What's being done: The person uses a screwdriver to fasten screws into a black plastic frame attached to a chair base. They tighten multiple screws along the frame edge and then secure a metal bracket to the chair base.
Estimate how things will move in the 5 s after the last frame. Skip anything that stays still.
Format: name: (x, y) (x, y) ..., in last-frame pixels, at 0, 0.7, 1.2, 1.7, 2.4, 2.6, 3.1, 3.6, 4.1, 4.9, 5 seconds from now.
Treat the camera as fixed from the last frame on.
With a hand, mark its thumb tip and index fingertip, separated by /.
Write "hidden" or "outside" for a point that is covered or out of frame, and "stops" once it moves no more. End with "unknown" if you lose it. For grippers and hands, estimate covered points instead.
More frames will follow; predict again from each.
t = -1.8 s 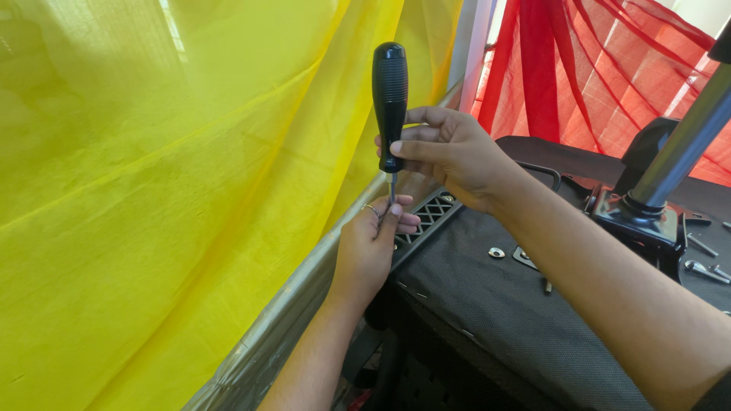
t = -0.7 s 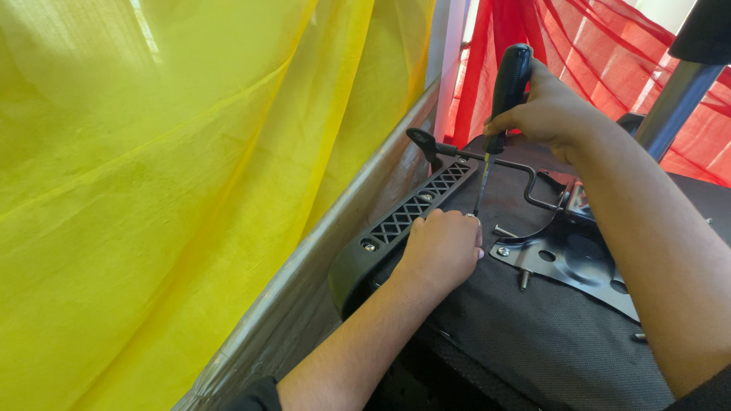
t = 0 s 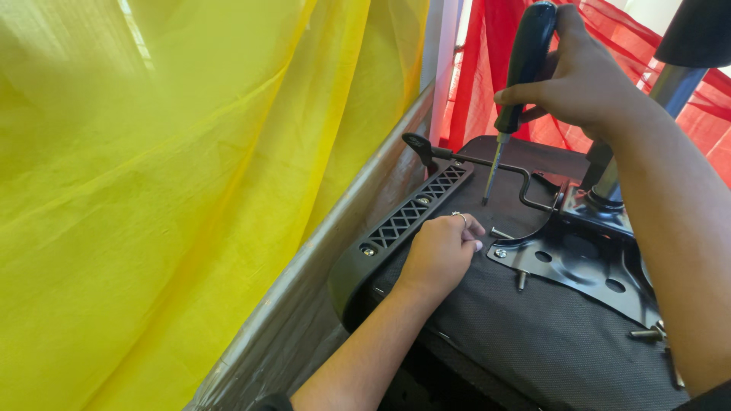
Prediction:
black-handled screwdriver: (515, 97) (576, 126) (584, 144) (577, 156) (573, 157) (565, 156) stops
left hand: (478, 242)/(479, 234) (475, 226)/(478, 226) (520, 209)/(518, 191) (529, 223)/(532, 208) (524, 222)/(530, 206) (522, 221)/(525, 207) (521, 224)/(523, 208) (518, 226)/(526, 209) (513, 223)/(526, 213) (517, 226)/(520, 215) (518, 226)/(520, 215)
right hand: (510, 99)/(544, 13) (565, 130)/(613, 31) (571, 141)/(648, 75) (558, 151)/(631, 69) (564, 151)/(631, 66) (568, 153)/(615, 63) (551, 148)/(617, 72) (556, 138)/(612, 73) (563, 130)/(607, 70) (597, 127)/(604, 66) (598, 129)/(603, 66)

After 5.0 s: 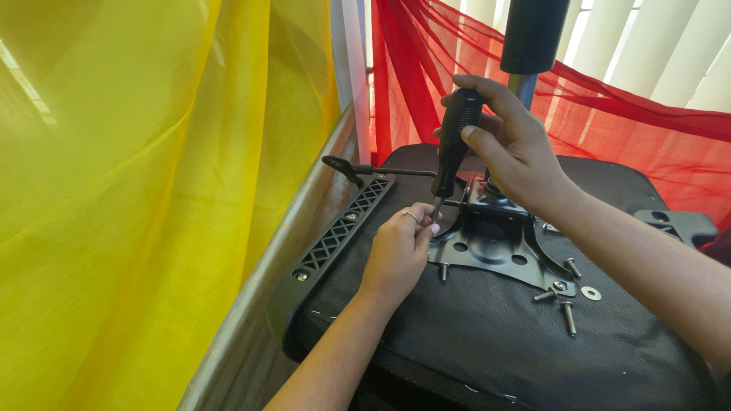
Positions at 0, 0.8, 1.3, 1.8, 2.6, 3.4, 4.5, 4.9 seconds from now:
black-handled screwdriver: (451, 158) (447, 158) (447, 158) (431, 151) (447, 150) (456, 158) (446, 144) (449, 149)
right hand: (469, 132)/(460, 80) (447, 137)/(457, 88) (439, 152)/(460, 79) (430, 192)/(421, 160) (425, 184)/(434, 160) (436, 192)/(447, 168) (428, 182)/(436, 163) (435, 183)/(425, 150)

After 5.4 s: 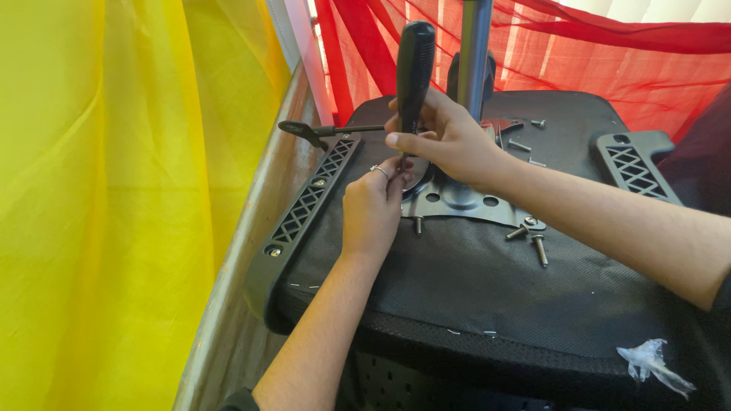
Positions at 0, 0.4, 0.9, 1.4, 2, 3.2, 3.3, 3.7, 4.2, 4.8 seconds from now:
black-handled screwdriver: (410, 103) (400, 104) (387, 108) (407, 102) (412, 104) (396, 105) (400, 104) (410, 105) (417, 99) (413, 97)
right hand: (395, 141)/(390, 107) (383, 143)/(386, 124) (394, 150)/(387, 122) (406, 133)/(396, 107) (397, 136)/(398, 114) (391, 143)/(388, 123) (389, 143)/(388, 125) (401, 138)/(394, 112) (398, 132)/(405, 104) (396, 138)/(410, 120)

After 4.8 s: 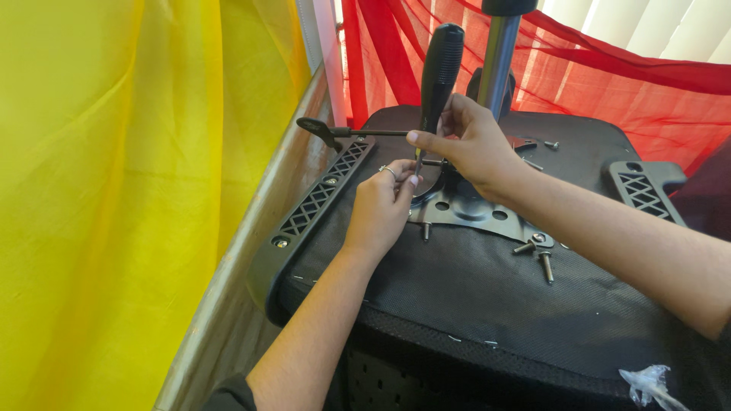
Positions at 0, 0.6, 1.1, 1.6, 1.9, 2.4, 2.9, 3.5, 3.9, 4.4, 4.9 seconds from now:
black-handled screwdriver: (433, 103) (418, 108) (426, 114) (424, 109) (426, 108) (440, 109) (431, 104) (428, 107) (427, 109) (421, 109) (418, 109)
right hand: (412, 140)/(427, 125) (420, 142)/(410, 121) (417, 143)/(412, 114) (412, 140)/(412, 121) (422, 137)/(411, 113) (419, 138)/(419, 102) (409, 137)/(419, 119) (416, 139)/(412, 109) (408, 147)/(411, 125) (411, 147)/(410, 121) (413, 143)/(409, 113)

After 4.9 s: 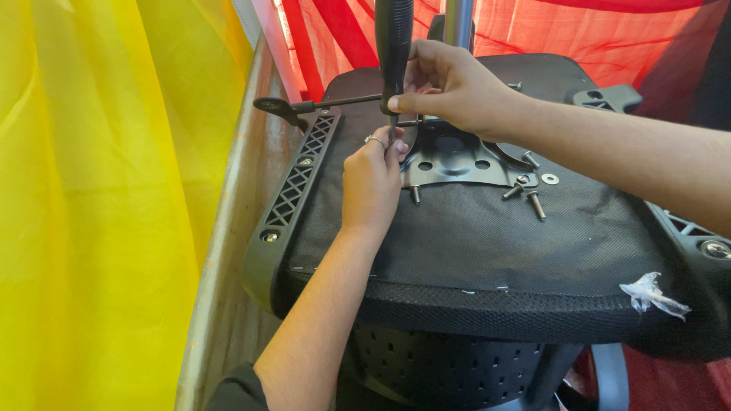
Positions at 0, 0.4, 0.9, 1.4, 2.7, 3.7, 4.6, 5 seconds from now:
black-handled screwdriver: (393, 69) (398, 68) (387, 64) (380, 72) (385, 67) (376, 63) (372, 66) (360, 67)
right hand: (395, 107)/(384, 75) (389, 106)/(383, 76) (385, 107)/(379, 72) (391, 111)/(376, 86) (378, 106)/(380, 79) (386, 103)/(381, 78) (380, 109)/(381, 71) (382, 109)/(371, 75)

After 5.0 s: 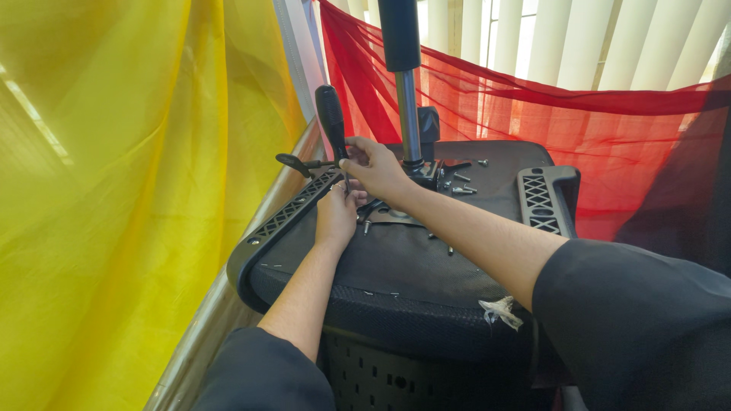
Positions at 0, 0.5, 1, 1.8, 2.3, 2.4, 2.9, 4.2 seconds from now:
right hand: (343, 164)/(344, 144) (335, 164)/(336, 147) (339, 157)/(330, 145) (336, 157)/(334, 140) (331, 157)/(327, 142) (331, 160)/(329, 139) (338, 155)/(331, 135) (341, 158)/(344, 135)

